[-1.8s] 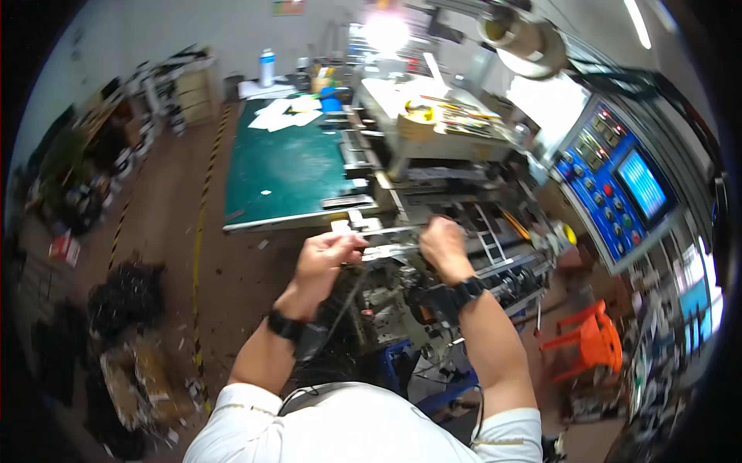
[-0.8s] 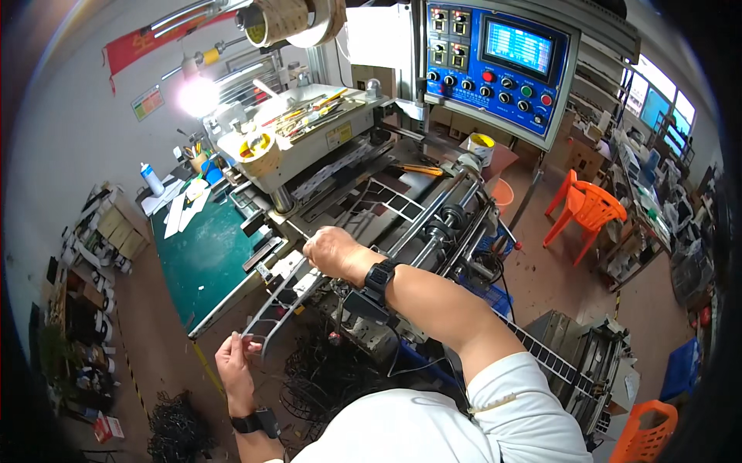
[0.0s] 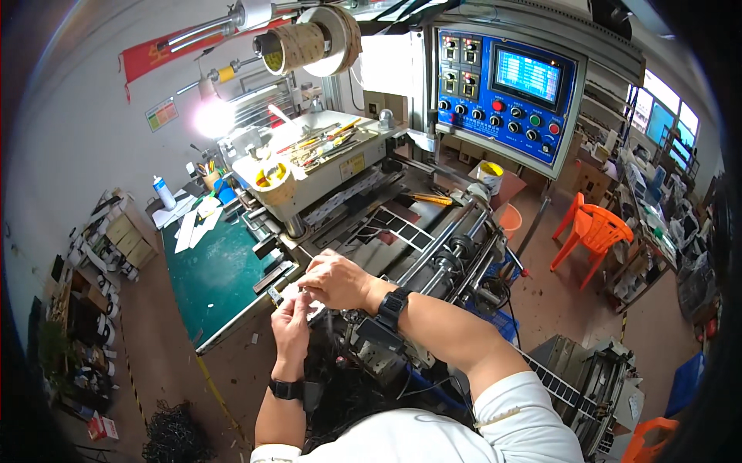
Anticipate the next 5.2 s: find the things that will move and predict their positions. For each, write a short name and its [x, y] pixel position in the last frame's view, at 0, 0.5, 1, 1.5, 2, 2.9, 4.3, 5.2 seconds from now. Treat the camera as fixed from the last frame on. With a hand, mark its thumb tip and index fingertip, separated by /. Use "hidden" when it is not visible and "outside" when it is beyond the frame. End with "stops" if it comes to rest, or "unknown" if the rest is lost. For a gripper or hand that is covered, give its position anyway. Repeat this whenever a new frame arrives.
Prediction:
black ladder-shaped waste strip: [308, 296] [305, 303] [310, 303] [292, 328] [313, 298] [311, 299] [310, 282] hidden
left hand: [301, 296]/[310, 294] [274, 317]/[285, 324] [265, 323]/[279, 328] [244, 354]/[258, 359] [306, 312]/[301, 295] [273, 303]/[286, 309] [304, 245]/[311, 251] [288, 243]/[292, 246]
right hand: [309, 294]/[305, 289] [330, 262]/[335, 254] [346, 261]/[351, 257] [329, 267]/[336, 263] [319, 282]/[322, 275] [332, 256]/[334, 247] [315, 290]/[316, 280] [374, 332]/[370, 306]

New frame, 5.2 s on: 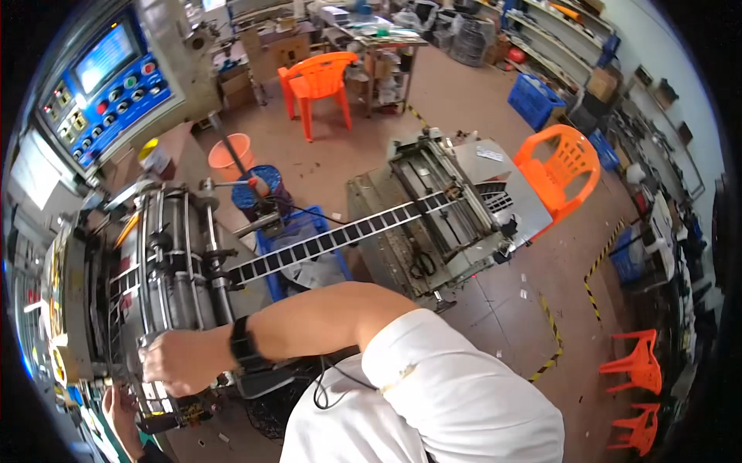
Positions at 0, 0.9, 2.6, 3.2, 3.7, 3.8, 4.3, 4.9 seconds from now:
black ladder-shaped waste strip: hidden hidden hidden [165, 460] [172, 462] outside [178, 421] [146, 416]
left hand: [113, 387]/[117, 385] [123, 421]/[121, 417] outside outside outside outside outside [139, 416]/[145, 410]
right hand: [175, 389]/[154, 377] [431, 322]/[437, 316] [434, 319]/[442, 311] [236, 333]/[212, 318] [137, 361]/[139, 359] [134, 365]/[136, 364] [137, 388]/[132, 382] [130, 402]/[123, 403]

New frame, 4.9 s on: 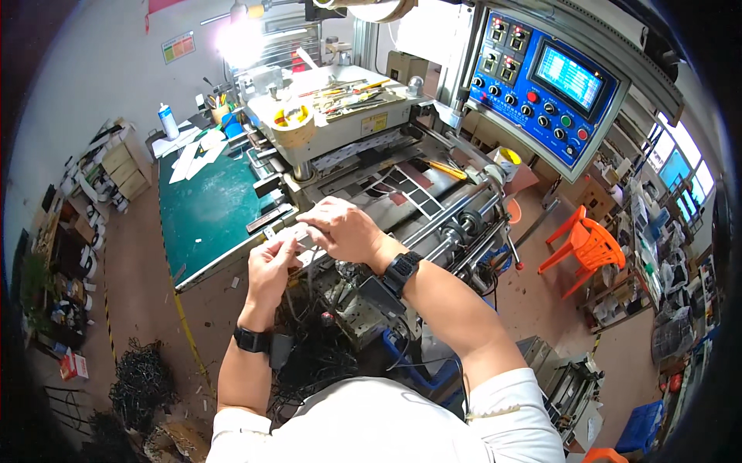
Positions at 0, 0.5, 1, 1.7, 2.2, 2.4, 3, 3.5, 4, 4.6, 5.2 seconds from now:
black ladder-shaped waste strip: [299, 249] [302, 239] [289, 251] [313, 252] [300, 250] [303, 241] [293, 253] [285, 276] [311, 236] [301, 246] [275, 250]
left hand: [294, 239]/[302, 244] [264, 241]/[273, 253] [232, 260]/[248, 276] [307, 241]/[304, 225] [279, 240]/[289, 250] [265, 241]/[274, 248] [251, 262]/[260, 262] [240, 283]/[241, 277] [307, 229]/[307, 218] [266, 248]/[274, 256] [223, 252]/[237, 268]
right hand: [313, 230]/[304, 219] [341, 215]/[342, 207] [325, 217]/[325, 216] [315, 234]/[307, 224] [325, 223]/[313, 210] [341, 203]/[345, 191] [343, 215]/[342, 205] [325, 224]/[321, 209] [317, 223]/[309, 215] [328, 209]/[332, 201] [325, 224]/[327, 220]

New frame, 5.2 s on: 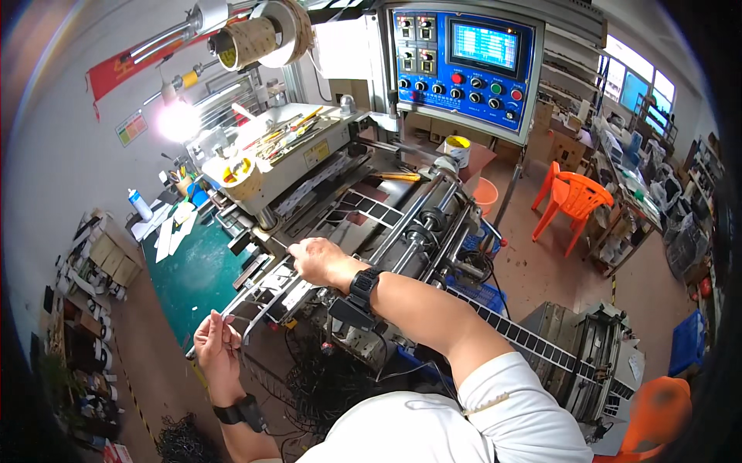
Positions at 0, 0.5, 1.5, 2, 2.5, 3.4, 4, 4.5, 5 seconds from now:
black ladder-shaped waste strip: [257, 299] [252, 305] [273, 299] [254, 313] [260, 298] [244, 314] [268, 300] [270, 309] hidden
left hand: [212, 312]/[228, 323] [181, 333]/[220, 337] [265, 289]/[267, 278] [232, 315]/[243, 319] [210, 327]/[222, 331] [174, 361]/[198, 367] [255, 304]/[258, 292] [246, 303]/[257, 309] [221, 317]/[227, 322]
right hand: [298, 262]/[299, 258] [289, 270]/[283, 263] [280, 293]/[261, 285] [259, 300]/[247, 298] [304, 259]/[306, 250] [290, 276]/[293, 274] [278, 294]/[274, 282] [279, 326]/[260, 295] [481, 395]/[477, 388]

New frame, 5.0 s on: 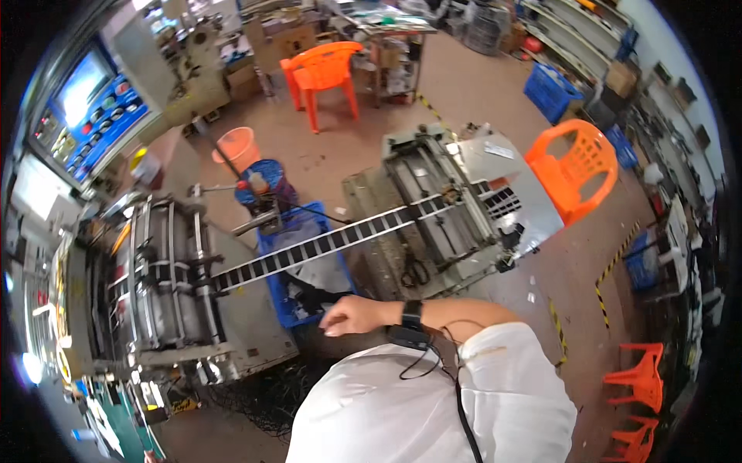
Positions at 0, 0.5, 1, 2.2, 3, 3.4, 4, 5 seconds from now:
black ladder-shaped waste strip: hidden hidden hidden [173, 459] outside outside [146, 407] [150, 414]
left hand: [149, 457]/[156, 456] outside outside outside outside outside [152, 427]/[140, 422] [149, 447]/[156, 443]
right hand: [330, 335]/[326, 329] [433, 330]/[441, 322] [416, 334]/[424, 324] [432, 318]/[439, 310] [135, 366]/[130, 360] [133, 378]/[137, 376] [135, 394]/[130, 397] [139, 372]/[138, 364]

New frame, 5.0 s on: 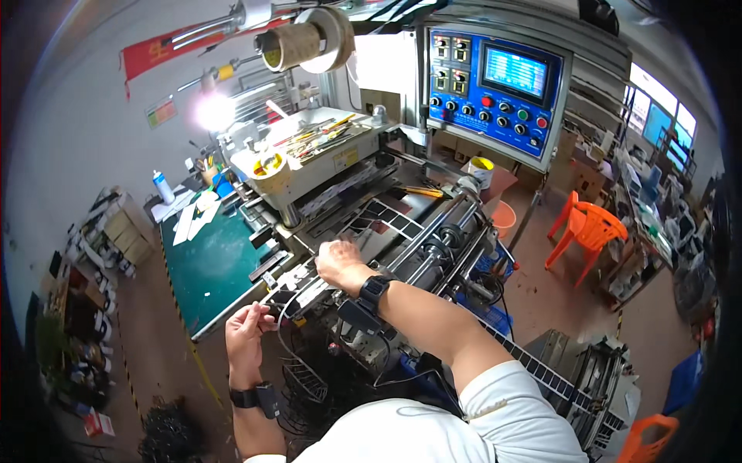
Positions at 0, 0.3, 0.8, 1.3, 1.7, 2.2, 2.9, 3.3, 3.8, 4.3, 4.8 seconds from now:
black ladder-shaped waste strip: [290, 292] [283, 295] [272, 313] [308, 294] [297, 304] [286, 287] [273, 301] [261, 313] [299, 309] [285, 303] [280, 294]
left hand: [254, 303]/[265, 310] [235, 309]/[247, 316] [221, 336]/[243, 340] [288, 298]/[286, 281] [280, 284]/[290, 286] [243, 299]/[255, 304] [229, 314]/[245, 321] [211, 328]/[232, 333] [269, 299]/[271, 289] [261, 295]/[273, 300] [232, 300]/[247, 307]
right hand: [324, 264]/[327, 257] [322, 254]/[322, 247] [308, 269]/[306, 260] [306, 276]/[299, 265] [298, 282]/[285, 274] [313, 251]/[315, 241] [311, 266]/[310, 258] [292, 275]/[295, 259] [293, 289]/[284, 268] [292, 288]/[274, 268] [312, 254]/[323, 247]

